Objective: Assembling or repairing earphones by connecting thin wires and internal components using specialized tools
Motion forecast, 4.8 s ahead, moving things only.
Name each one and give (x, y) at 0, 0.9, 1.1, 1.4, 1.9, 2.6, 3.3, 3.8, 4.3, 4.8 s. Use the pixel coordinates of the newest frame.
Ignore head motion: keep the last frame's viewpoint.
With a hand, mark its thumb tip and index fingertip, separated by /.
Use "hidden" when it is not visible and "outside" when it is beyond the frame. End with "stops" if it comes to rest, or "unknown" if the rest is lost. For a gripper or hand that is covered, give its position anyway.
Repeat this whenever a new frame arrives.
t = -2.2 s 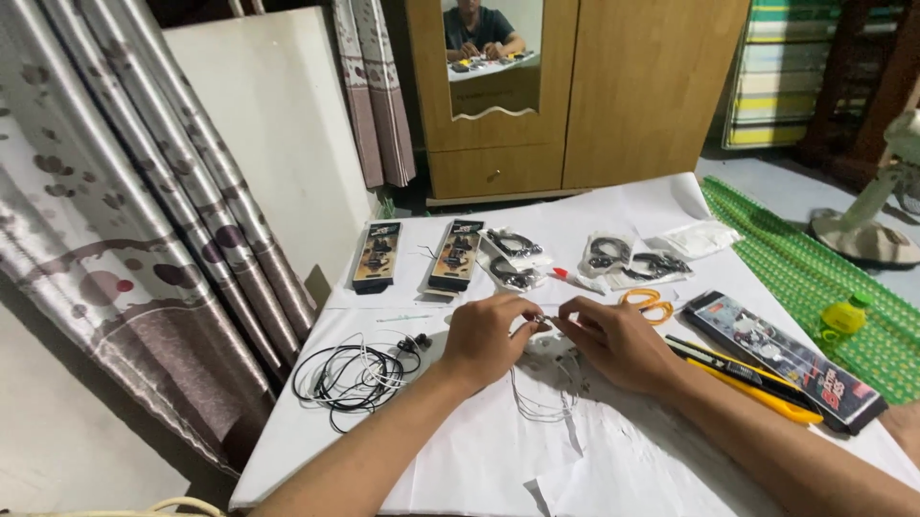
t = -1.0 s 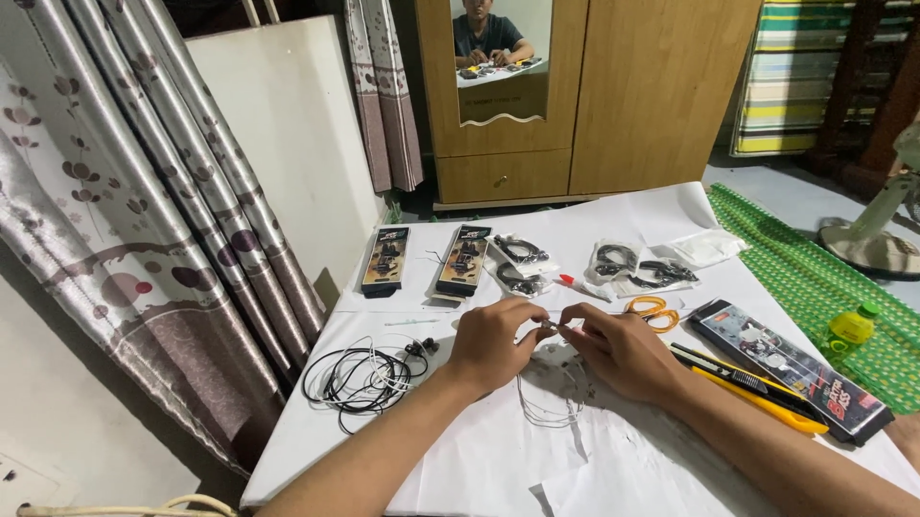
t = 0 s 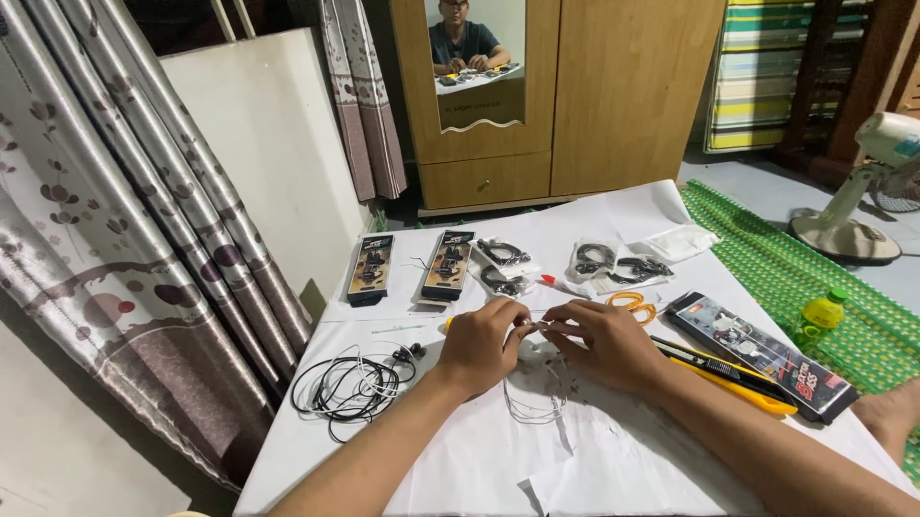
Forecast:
left hand: (525, 329)/(529, 316) (528, 329)/(533, 316) (531, 329)/(534, 316) (530, 329)/(531, 319) (522, 323)/(522, 313) (529, 332)/(530, 317) (524, 316)/(527, 307) (529, 327)/(528, 316) (540, 337)/(537, 333) (536, 342)/(531, 344)

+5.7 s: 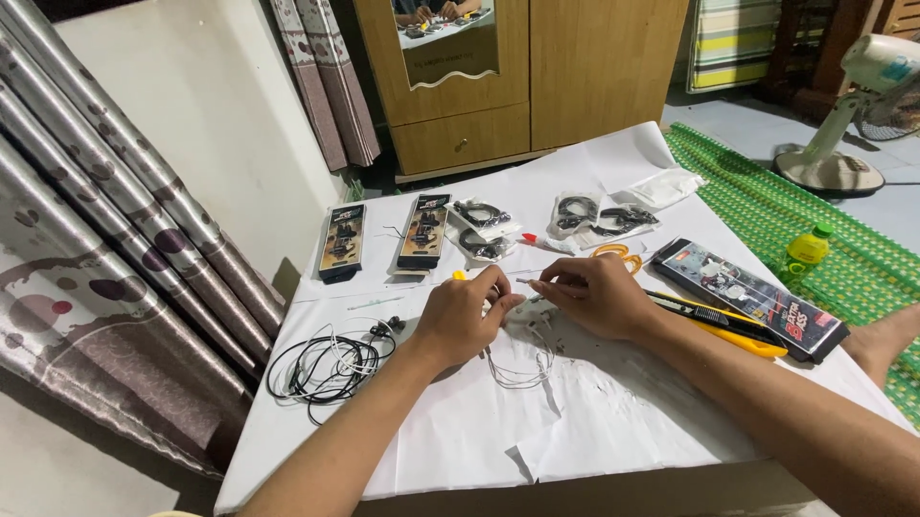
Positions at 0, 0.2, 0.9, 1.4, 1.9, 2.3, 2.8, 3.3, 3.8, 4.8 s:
left hand: (517, 299)/(509, 296) (518, 299)/(510, 294) (511, 293)/(511, 296) (509, 281)/(497, 301) (494, 283)/(501, 286) (498, 299)/(506, 294) (490, 294)/(504, 284) (504, 302)/(510, 277) (508, 329)/(511, 315) (513, 294)/(507, 306)
right hand: (545, 291)/(540, 286) (546, 289)/(541, 284) (547, 289)/(542, 287) (547, 289)/(542, 285) (551, 280)/(551, 278) (552, 284)/(550, 284) (549, 289)/(549, 287) (549, 294)/(548, 289) (549, 294)/(547, 292) (544, 310)/(541, 305)

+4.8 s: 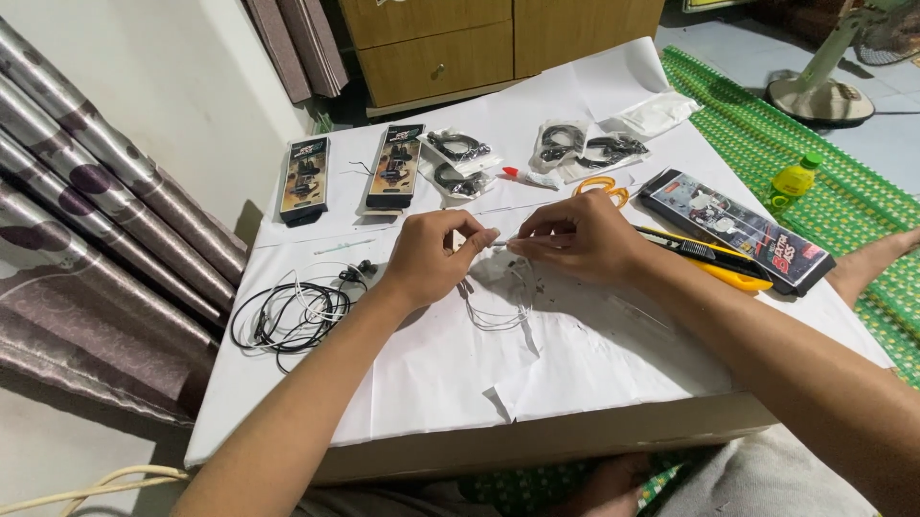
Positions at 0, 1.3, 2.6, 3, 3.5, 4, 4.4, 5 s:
left hand: (492, 230)/(486, 243) (494, 241)/(497, 227) (490, 241)/(490, 215) (487, 233)/(489, 212) (492, 230)/(487, 215) (490, 231)/(486, 222) stops
right hand: (525, 246)/(522, 242) (519, 237)/(510, 240) (519, 232)/(518, 233) (520, 227)/(518, 245) (520, 218)/(501, 216) (518, 229)/(499, 217) (519, 233)/(500, 220) (513, 234)/(496, 224)

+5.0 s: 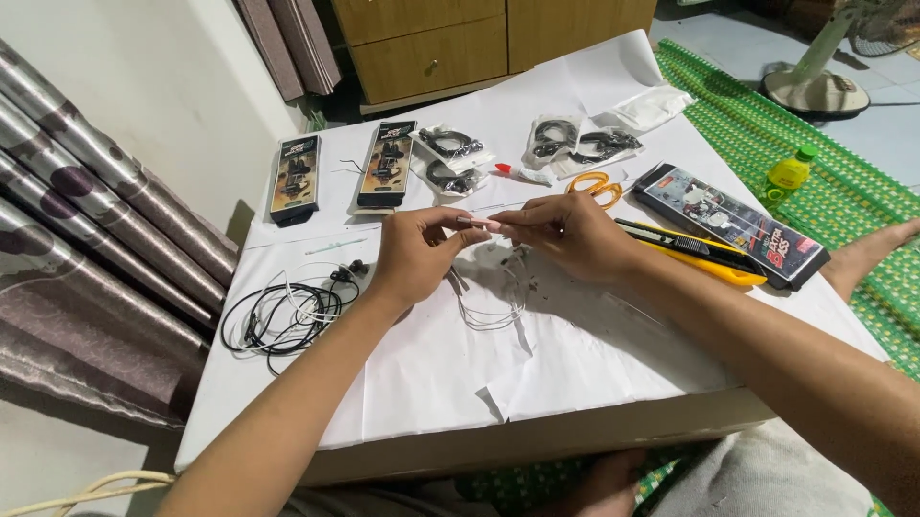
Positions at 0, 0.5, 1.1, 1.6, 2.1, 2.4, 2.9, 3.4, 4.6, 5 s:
right hand: (507, 233)/(490, 223) (508, 238)/(491, 227) (515, 236)/(496, 229) (512, 240)/(496, 232) (515, 245)/(503, 237) (524, 243)/(505, 232) (520, 246)/(505, 236) (519, 245)/(508, 236) (514, 241)/(497, 234) (516, 240)/(500, 235)

